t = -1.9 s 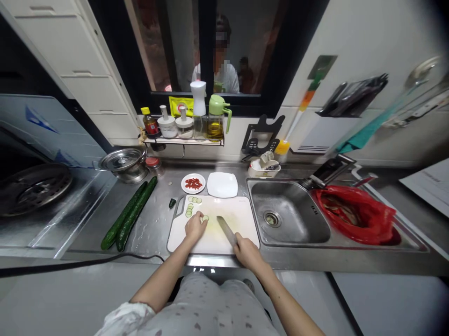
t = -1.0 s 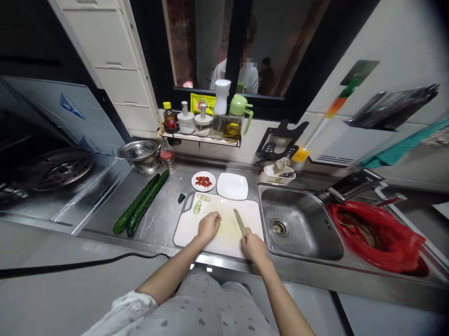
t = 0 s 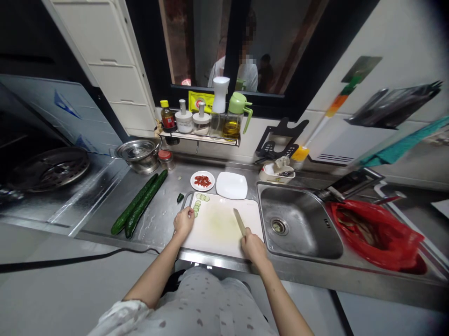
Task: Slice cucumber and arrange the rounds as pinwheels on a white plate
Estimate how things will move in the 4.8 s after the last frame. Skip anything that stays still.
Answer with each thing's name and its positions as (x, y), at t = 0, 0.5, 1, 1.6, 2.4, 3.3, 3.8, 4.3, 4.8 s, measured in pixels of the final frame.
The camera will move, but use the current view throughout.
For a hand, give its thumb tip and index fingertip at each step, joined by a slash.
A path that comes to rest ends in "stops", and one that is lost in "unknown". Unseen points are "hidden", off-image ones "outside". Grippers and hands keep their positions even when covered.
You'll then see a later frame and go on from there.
kitchen knife: (241, 224) (239, 223) (240, 223) (240, 224) (240, 224) (239, 224) (232, 229) (224, 234) (222, 231)
cucumber slice: (206, 198) (206, 198) (206, 198) (207, 198) (213, 221) stops
left hand: (192, 213)/(193, 212) (195, 211)/(196, 209) (206, 200)/(204, 197) (204, 199)/(207, 198) (210, 217)/(216, 217) (208, 220)/(208, 217) stops
right hand: (246, 238)/(245, 234) (246, 238)/(245, 233) (246, 238)/(245, 233) (246, 238)/(245, 233) (245, 238)/(245, 233) (245, 238)/(244, 233) (244, 243)/(240, 237) (238, 246)/(234, 242) (235, 245)/(230, 239)

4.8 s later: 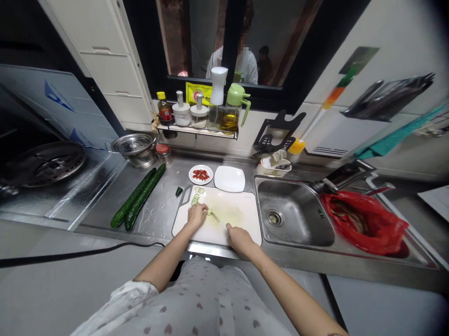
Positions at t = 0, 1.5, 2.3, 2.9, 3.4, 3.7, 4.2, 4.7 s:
kitchen knife: (221, 222) (221, 222) (219, 221) (220, 221) (219, 220) (219, 218) (222, 220) (235, 215)
right hand: (234, 235)/(228, 230) (232, 234)/(228, 229) (229, 231)/(225, 226) (231, 232)/(226, 227) (229, 228)/(225, 224) (230, 224)/(226, 222) (233, 230)/(231, 225) (241, 227)/(240, 222)

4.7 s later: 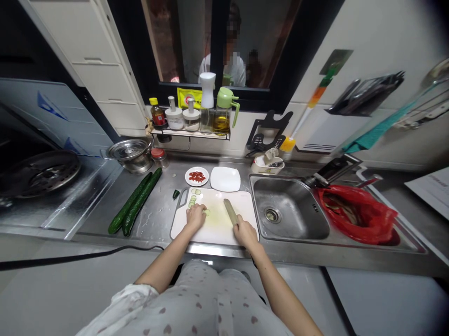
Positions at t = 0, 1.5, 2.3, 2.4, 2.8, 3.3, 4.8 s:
kitchen knife: (232, 214) (230, 213) (230, 213) (230, 212) (230, 213) (230, 213) (219, 223)
cucumber slice: (206, 212) (190, 211) hidden hidden hidden hidden hidden
cucumber slice: (198, 192) (198, 192) (198, 192) (198, 192) (198, 192) (208, 202) (208, 210)
left hand: (204, 213)/(206, 210) (186, 212)/(188, 209) (197, 193)/(196, 190) (197, 193)/(196, 190) (196, 193)/(197, 192) (205, 202)/(205, 199) (203, 207)/(205, 208)
right hand: (238, 225)/(237, 220) (237, 225)/(236, 220) (237, 226)/(235, 220) (237, 227)/(235, 220) (238, 227)/(235, 221) (237, 226)/(235, 220) (230, 235)/(226, 229)

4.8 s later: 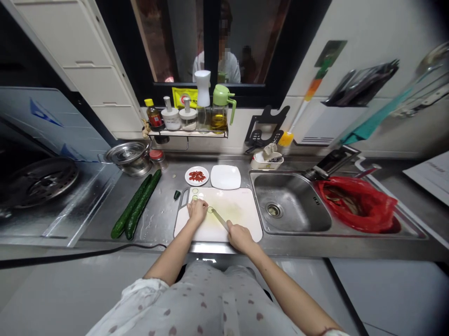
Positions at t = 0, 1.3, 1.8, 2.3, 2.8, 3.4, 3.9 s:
right hand: (234, 233)/(229, 227) (229, 227)/(223, 222) (235, 235)/(228, 228) (230, 229)/(224, 224) (230, 229)/(224, 223) (229, 222)/(224, 219) (236, 231)/(229, 225)

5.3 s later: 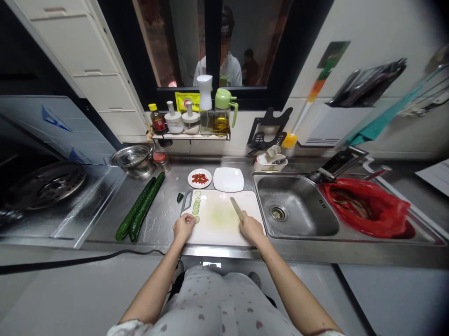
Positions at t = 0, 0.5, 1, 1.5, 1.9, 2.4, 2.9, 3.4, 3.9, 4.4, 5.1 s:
kitchen knife: (238, 211) (238, 210) (237, 210) (237, 210) (238, 210) (238, 211) (237, 210) (236, 210) (229, 222) (227, 224) (225, 220)
cucumber slice: (198, 193) (198, 193) (198, 193) (198, 193) (199, 193) (199, 191) (216, 208) (216, 213) stops
left hand: (196, 218)/(193, 219) (191, 218)/(191, 216) (195, 204)/(193, 201) (198, 193)/(199, 191) (198, 193)/(200, 193) (198, 192)/(199, 193) (215, 206)/(215, 206) (211, 211)/(213, 212) stops
right hand: (245, 223)/(242, 217) (245, 223)/(242, 217) (244, 223)/(242, 216) (244, 223)/(242, 216) (245, 223)/(242, 216) (244, 223)/(242, 216) (244, 223)/(242, 215) (244, 223)/(242, 216) (243, 234)/(239, 229) (240, 235)/(235, 230) (239, 231)/(233, 226)

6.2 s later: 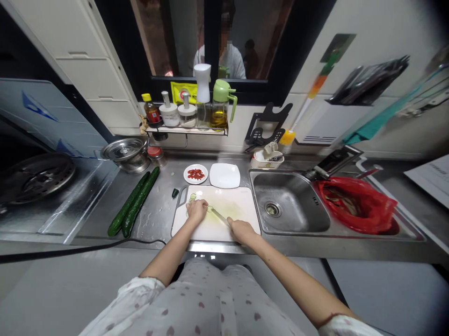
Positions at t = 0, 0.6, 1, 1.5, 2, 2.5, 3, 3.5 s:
cucumber slice: (210, 208) (210, 209) (209, 209) (209, 209) (210, 209) (210, 210) (197, 217) (189, 217)
left hand: (204, 206)/(207, 206) (205, 206)/(207, 206) (205, 206)/(207, 206) (205, 206)/(207, 206) (207, 208)/(207, 207) (207, 208)/(208, 209) (194, 216)/(194, 216) (185, 217)/(186, 217)
right hand: (235, 229)/(229, 223) (231, 222)/(226, 219) (231, 219)/(227, 217) (231, 220)/(227, 218) (239, 228)/(233, 223) stops

